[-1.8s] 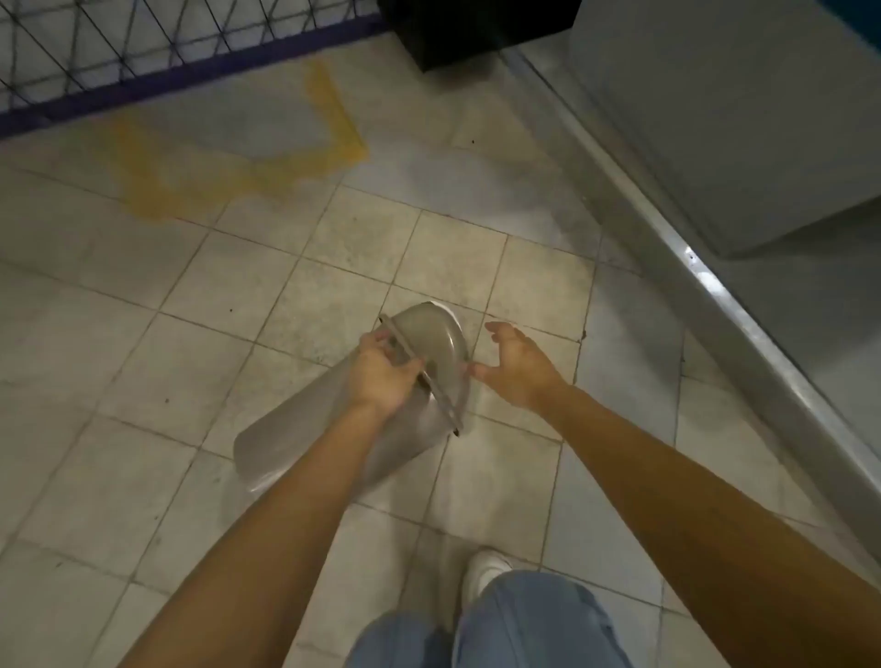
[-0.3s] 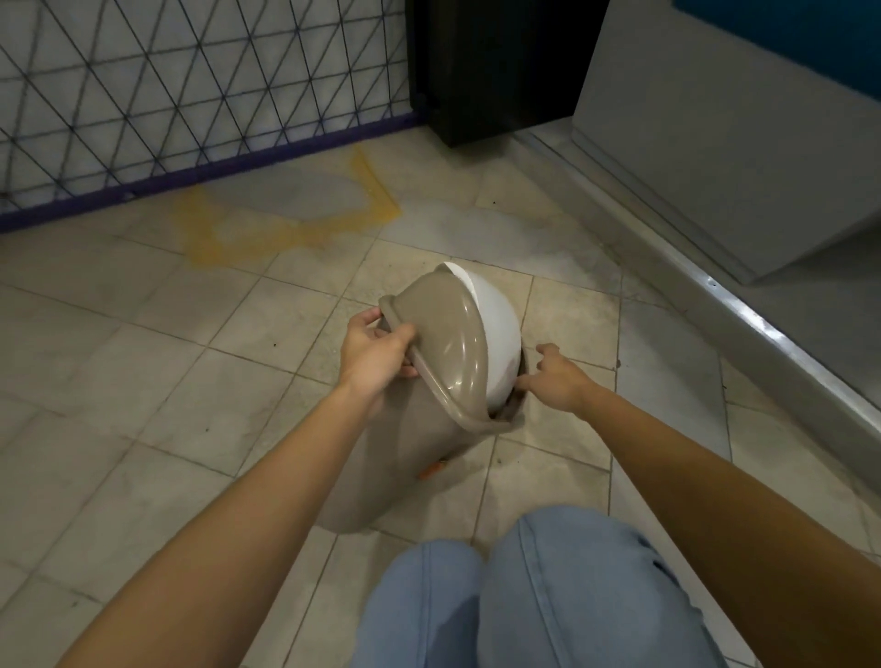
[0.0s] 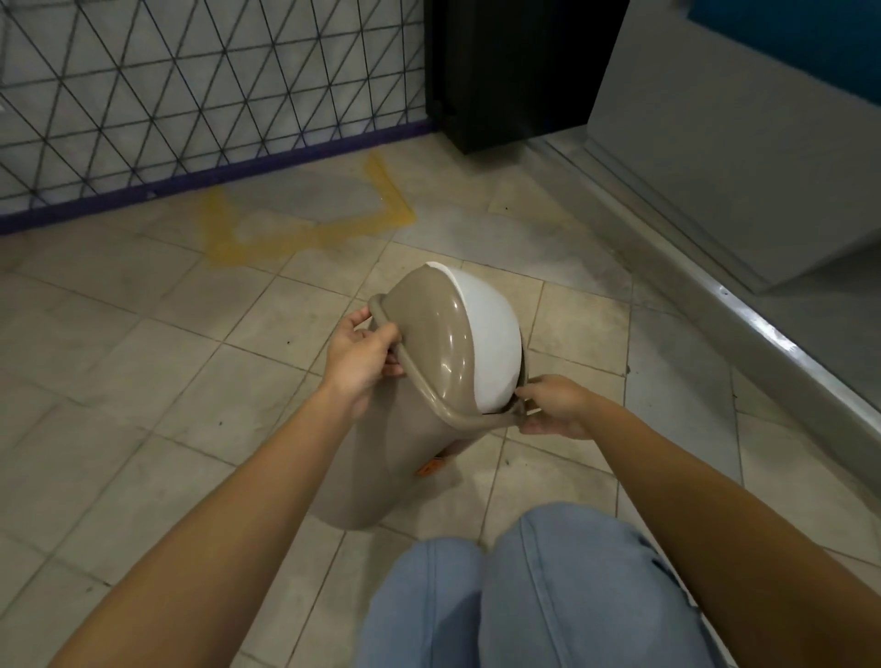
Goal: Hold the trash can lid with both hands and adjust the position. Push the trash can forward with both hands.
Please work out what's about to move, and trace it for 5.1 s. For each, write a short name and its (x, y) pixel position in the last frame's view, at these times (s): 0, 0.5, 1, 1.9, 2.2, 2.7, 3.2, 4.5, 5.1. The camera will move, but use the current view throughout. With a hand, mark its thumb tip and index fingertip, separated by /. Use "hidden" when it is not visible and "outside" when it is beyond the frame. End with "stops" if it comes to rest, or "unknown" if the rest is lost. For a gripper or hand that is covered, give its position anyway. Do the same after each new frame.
beige trash can with white swing lid: (424, 388) (416, 391) (419, 381) (395, 387) (394, 374) (379, 320) (370, 271) (324, 201) (317, 182)
left hand: (397, 333)/(370, 308) (352, 345)/(342, 324) (333, 356)/(344, 336) (338, 419)/(300, 346) (391, 445)/(304, 337) (369, 373)/(290, 299) (357, 320)/(285, 257) (319, 240)/(257, 195) (306, 219)/(254, 199)
right hand: (514, 394)/(514, 399) (497, 390)/(499, 389) (488, 397)/(494, 392) (453, 433)/(461, 306) (449, 425)/(467, 295) (425, 361)/(451, 260) (411, 307)/(428, 217) (362, 230)/(376, 156) (349, 204)/(367, 175)

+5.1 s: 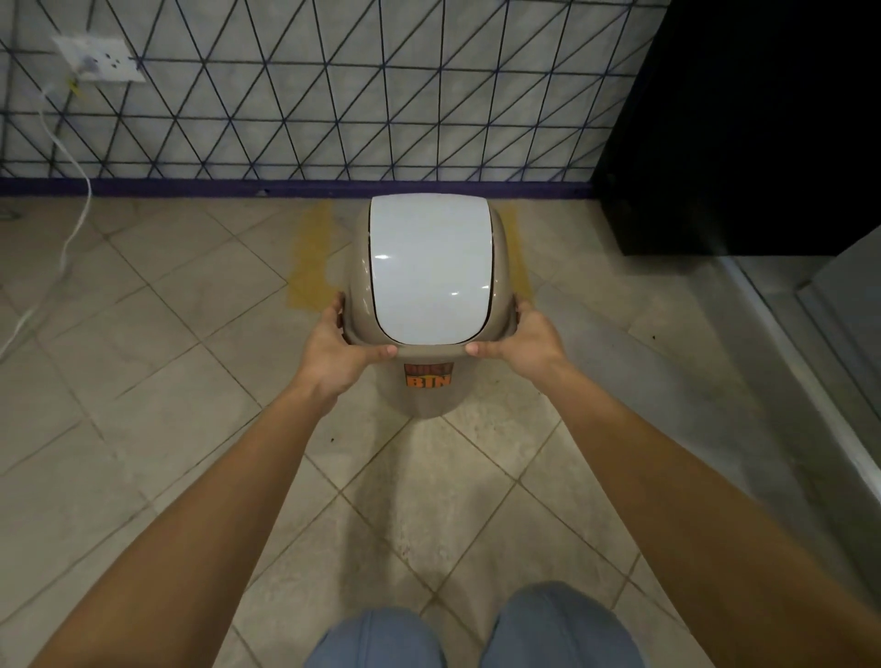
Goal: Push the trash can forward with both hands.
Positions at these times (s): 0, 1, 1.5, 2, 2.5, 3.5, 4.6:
beige trash can with white swing lid: (429, 299) (416, 224) (414, 203) (417, 182) (412, 158) (412, 121) (412, 117)
left hand: (396, 351)/(344, 293) (388, 264)/(343, 220) (384, 239)/(348, 176) (391, 214)/(362, 155) (388, 193)/(361, 141) (392, 148)/(363, 105) (386, 144)/(354, 106)
right hand: (461, 348)/(498, 299) (445, 263)/(475, 222) (440, 246)/(473, 175) (442, 223)/(473, 161) (436, 198)/(467, 143) (437, 154)/(461, 105) (436, 145)/(466, 108)

